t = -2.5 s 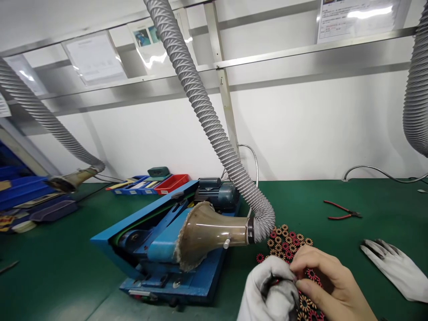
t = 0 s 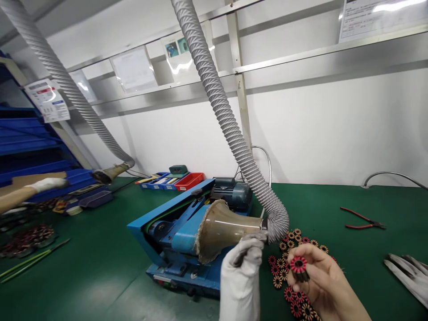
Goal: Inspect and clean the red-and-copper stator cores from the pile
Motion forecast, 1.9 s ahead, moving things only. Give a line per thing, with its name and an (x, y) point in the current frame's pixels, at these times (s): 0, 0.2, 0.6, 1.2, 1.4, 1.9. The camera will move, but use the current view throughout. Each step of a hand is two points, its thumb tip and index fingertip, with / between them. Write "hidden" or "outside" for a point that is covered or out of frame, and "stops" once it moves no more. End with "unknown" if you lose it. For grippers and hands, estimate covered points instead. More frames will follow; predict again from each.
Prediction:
red-and-copper stator core: (299, 268) (310, 255) (307, 266) (302, 277) (295, 283) (293, 278)
left hand: (262, 245)/(262, 247) (288, 269)/(281, 251) (304, 285)/(301, 269) (297, 281)/(297, 275) (281, 275)/(284, 281) (286, 261)/(290, 268)
right hand: (307, 262)/(296, 254) (316, 250)/(304, 242) (310, 257)/(298, 248) (307, 265)/(297, 261) (301, 272)/(302, 263) (298, 282)/(306, 267)

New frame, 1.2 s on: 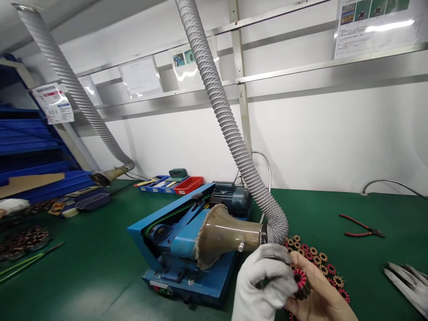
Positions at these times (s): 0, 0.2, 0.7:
red-and-copper stator core: (300, 282) (293, 287) (292, 283)
left hand: (295, 285)/(295, 279) (279, 278)/(283, 285) (284, 266)/(288, 272)
right hand: (305, 270)/(295, 266) (299, 276)/(300, 268) (296, 286)/(304, 272)

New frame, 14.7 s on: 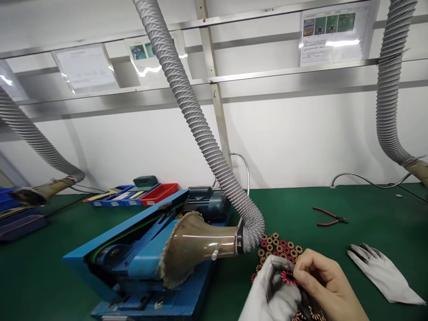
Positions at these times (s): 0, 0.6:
red-and-copper stator core: (288, 278) (293, 286)
left hand: (290, 278)/(289, 268) (291, 279)/(297, 278)
right hand: (293, 267)/(296, 290) (299, 274)/(300, 296)

